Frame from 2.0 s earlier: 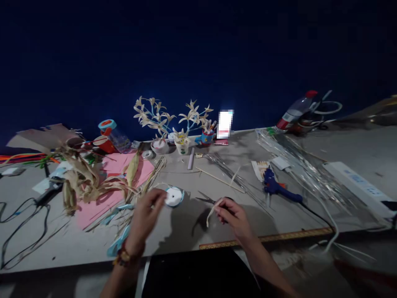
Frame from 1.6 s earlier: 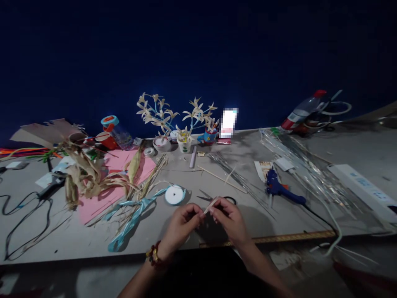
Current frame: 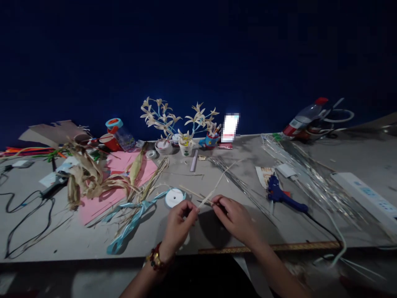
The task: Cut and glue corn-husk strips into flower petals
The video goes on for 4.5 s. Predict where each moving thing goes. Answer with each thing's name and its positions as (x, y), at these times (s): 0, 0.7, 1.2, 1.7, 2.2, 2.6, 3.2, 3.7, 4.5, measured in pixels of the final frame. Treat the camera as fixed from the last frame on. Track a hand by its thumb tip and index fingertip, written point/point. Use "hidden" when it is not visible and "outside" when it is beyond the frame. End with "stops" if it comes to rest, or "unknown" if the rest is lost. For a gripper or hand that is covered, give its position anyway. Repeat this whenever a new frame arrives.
pale corn-husk strip: (210, 195) (207, 205) (210, 205) (206, 208) (203, 211) (212, 209) (210, 216) (209, 222) (208, 217)
thin wooden stick: (203, 199) (195, 210) (198, 212) (199, 214) (199, 216) (198, 213) (205, 220) (221, 221) (201, 221)
left hand: (199, 207)/(195, 215) (198, 215)/(198, 222) (197, 217)/(197, 224) (199, 221)/(198, 226) (199, 221)/(197, 228) (196, 220)/(197, 224) (195, 220)/(194, 226) (196, 219)/(194, 225) (200, 224)/(200, 229)
right hand: (214, 206)/(211, 208) (202, 214)/(201, 222) (202, 214)/(203, 226) (203, 217)/(207, 229) (204, 218)/(205, 231) (201, 220)/(205, 233) (204, 219)/(204, 234) (220, 217)/(219, 233) (204, 222)/(207, 239)

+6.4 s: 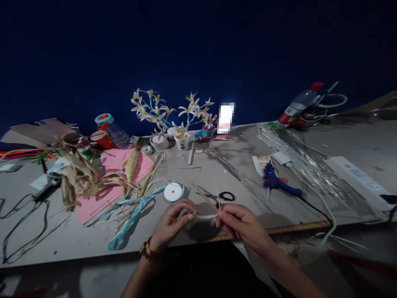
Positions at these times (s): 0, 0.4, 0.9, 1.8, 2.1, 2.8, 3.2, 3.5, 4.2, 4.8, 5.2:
pale corn-husk strip: (207, 216) (212, 208) (211, 216) (211, 219) (210, 206) (207, 211) (212, 211) (212, 211) (206, 218) (213, 215) (190, 198)
thin wooden stick: (220, 214) (209, 215) (226, 213) (224, 214) (238, 201) (228, 197) (207, 215) (209, 212) (204, 215) (243, 206) (229, 176)
left hand: (192, 215)/(195, 214) (207, 217)/(209, 219) (199, 217)/(198, 219) (200, 220)/(199, 224) (197, 217)/(194, 220) (198, 216)/(198, 219) (205, 220)/(204, 223) (202, 217)/(207, 219) (203, 219)/(203, 225) (194, 216)/(191, 220) (182, 211)/(180, 213)
right hand: (217, 211)/(219, 227) (210, 217)/(213, 233) (226, 209)/(231, 228) (220, 210)/(228, 232) (240, 192)/(234, 214) (219, 202)/(221, 203) (203, 220)/(208, 228) (209, 214)/(208, 227) (207, 216)/(211, 236) (244, 202)/(254, 229) (234, 176)/(233, 179)

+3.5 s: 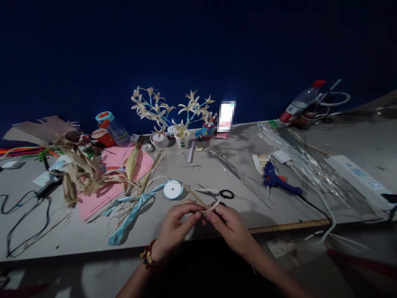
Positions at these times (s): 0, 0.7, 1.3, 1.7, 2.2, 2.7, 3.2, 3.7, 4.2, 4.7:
pale corn-husk strip: (211, 208) (205, 215) (212, 212) (189, 195) (188, 194) (182, 196) (184, 197) (175, 196) (169, 189) (176, 187)
thin wooden stick: (207, 209) (202, 212) (241, 203) (228, 174) stops
black-handled scissors: (215, 195) (215, 195) (215, 195) (215, 195) (215, 195) (215, 195) (215, 195) (214, 197) (217, 198) (207, 217)
left hand: (201, 214)/(205, 216) (202, 216)/(202, 222) (192, 212)/(190, 217) (181, 208)/(179, 210) (178, 208)/(178, 209) (174, 210)/(174, 210) (187, 210)/(186, 211) (177, 201)/(175, 206) (172, 193)/(170, 196) (177, 188)/(175, 192)
right hand: (207, 211)/(206, 224) (205, 213)/(209, 232) (242, 199)/(252, 226) (233, 174)/(232, 177) (257, 175)/(252, 164) unknown

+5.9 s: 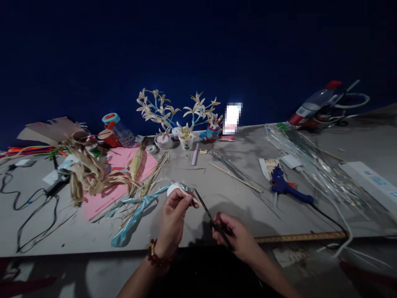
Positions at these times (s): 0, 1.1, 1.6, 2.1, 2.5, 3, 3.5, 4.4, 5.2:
pale corn-husk strip: (186, 194) (183, 193) (184, 195) (185, 196) (185, 195) (185, 194) (194, 202) (202, 214) (198, 204)
black-handled scissors: (213, 222) (202, 214) (206, 217) (209, 224) (210, 222) (210, 223) (225, 200) (220, 196) (208, 218)
left hand: (191, 196)/(188, 200) (186, 194)/(185, 198) (186, 195)/(184, 200) (191, 198)/(187, 203) (192, 198)/(188, 203) (192, 198)/(188, 203) (194, 201)/(190, 206) (202, 214)/(202, 220) (198, 205)/(197, 211)
right hand: (209, 232)/(218, 233) (202, 225)/(204, 223) (205, 232)/(209, 230) (206, 238)/(213, 234) (206, 240)/(215, 235) (204, 240)/(219, 234) (204, 216)/(209, 204) (205, 211)/(208, 201) (202, 233)/(211, 231)

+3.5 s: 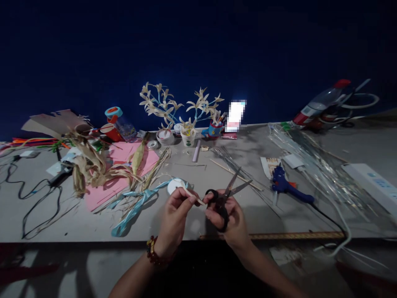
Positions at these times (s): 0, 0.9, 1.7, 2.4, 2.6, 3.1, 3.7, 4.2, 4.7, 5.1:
pale corn-husk strip: (194, 197) (203, 209) (199, 198) (200, 198) (201, 199) (208, 208) (217, 212) (211, 198) (199, 195) (200, 198)
black-handled scissors: (226, 195) (220, 191) (208, 212) (209, 213) (211, 214) (226, 201) (230, 203) (235, 205) (217, 220) (214, 227)
left hand: (195, 196)/(191, 200) (202, 209)/(202, 214) (198, 200)/(197, 205) (199, 200)/(197, 206) (200, 201)/(197, 206) (205, 203)/(204, 207) (211, 209)/(230, 201) (211, 208)/(210, 210) (200, 202)/(198, 207) (203, 205)/(200, 210)
right hand: (204, 210)/(210, 199) (205, 206)/(209, 196) (202, 226)/(210, 225) (202, 226)/(215, 227) (205, 226)/(216, 225) (233, 209)/(234, 205) (218, 219)/(223, 208) (214, 213)/(223, 207) (212, 231)/(220, 228) (209, 242)/(219, 241)

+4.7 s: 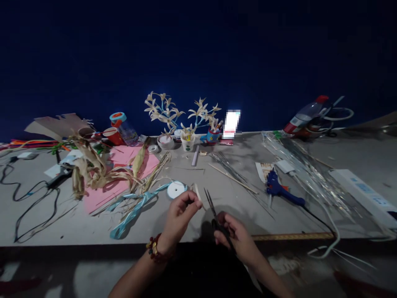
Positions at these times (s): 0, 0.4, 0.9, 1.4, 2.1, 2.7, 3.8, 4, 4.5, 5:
pale corn-husk strip: (198, 194) (200, 197) (201, 195) (197, 187) (196, 184) (202, 202) (200, 197) (197, 195) (196, 193) (193, 192)
black-handled scissors: (216, 219) (213, 224) (214, 225) (210, 217) (209, 211) (215, 189) (225, 195) (221, 195) (212, 215) (211, 215)
left hand: (200, 200)/(198, 205) (203, 203)/(199, 208) (204, 203)/(200, 209) (200, 196)/(196, 201) (199, 190)/(196, 195) (201, 201)/(201, 206) (203, 198)/(200, 201) (201, 197)/(198, 201) (199, 196)/(197, 199) (197, 194)/(194, 198)
right hand: (211, 228)/(218, 227) (208, 238)/(218, 239) (208, 236)/(222, 237) (204, 227)/(217, 229) (203, 216)/(216, 221) (204, 204)/(210, 197) (207, 200)/(215, 196) (205, 204)/(212, 200) (209, 229)/(217, 224) (207, 230)/(217, 226)

